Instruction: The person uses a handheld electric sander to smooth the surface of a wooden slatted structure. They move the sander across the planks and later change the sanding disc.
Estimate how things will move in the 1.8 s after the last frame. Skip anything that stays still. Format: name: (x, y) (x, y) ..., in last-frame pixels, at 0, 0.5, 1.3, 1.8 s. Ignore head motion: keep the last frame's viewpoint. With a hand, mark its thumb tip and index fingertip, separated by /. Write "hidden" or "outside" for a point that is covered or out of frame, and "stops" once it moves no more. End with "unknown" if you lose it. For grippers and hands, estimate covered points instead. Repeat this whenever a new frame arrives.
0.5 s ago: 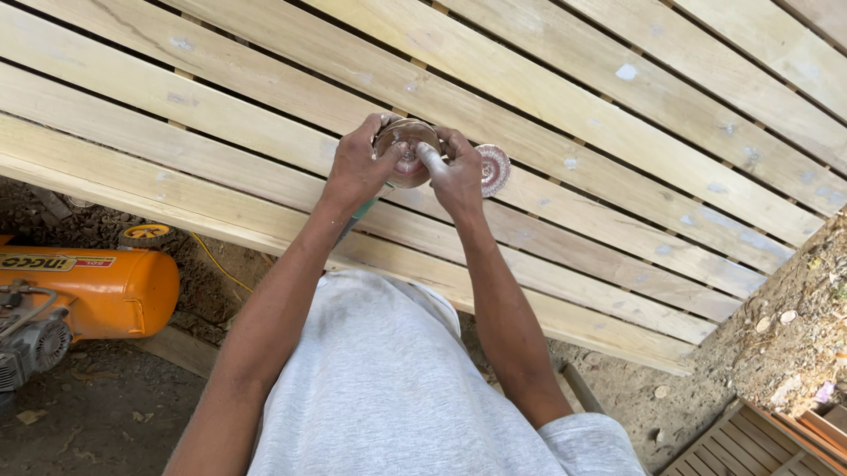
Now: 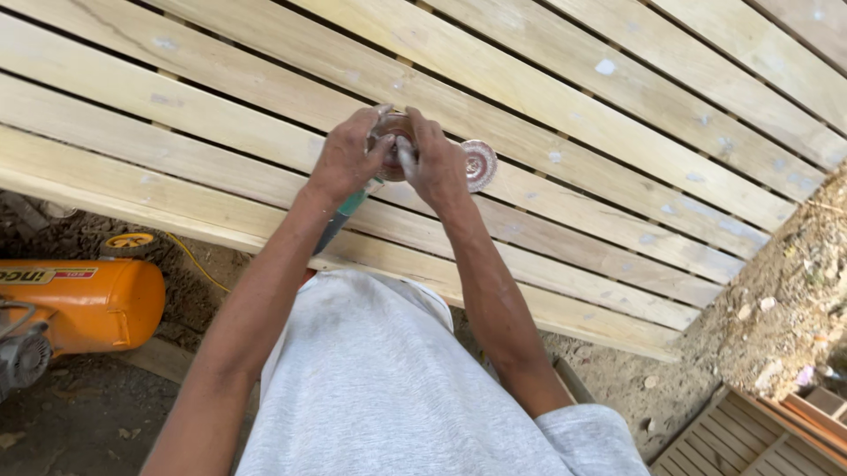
left hand: (391, 139)/(387, 105) (394, 140)/(395, 105) (395, 135)/(383, 109) (328, 160)/(303, 133)
right hand: (402, 147)/(414, 110) (405, 147)/(421, 111) (402, 140)/(423, 107) (505, 162)/(525, 155)

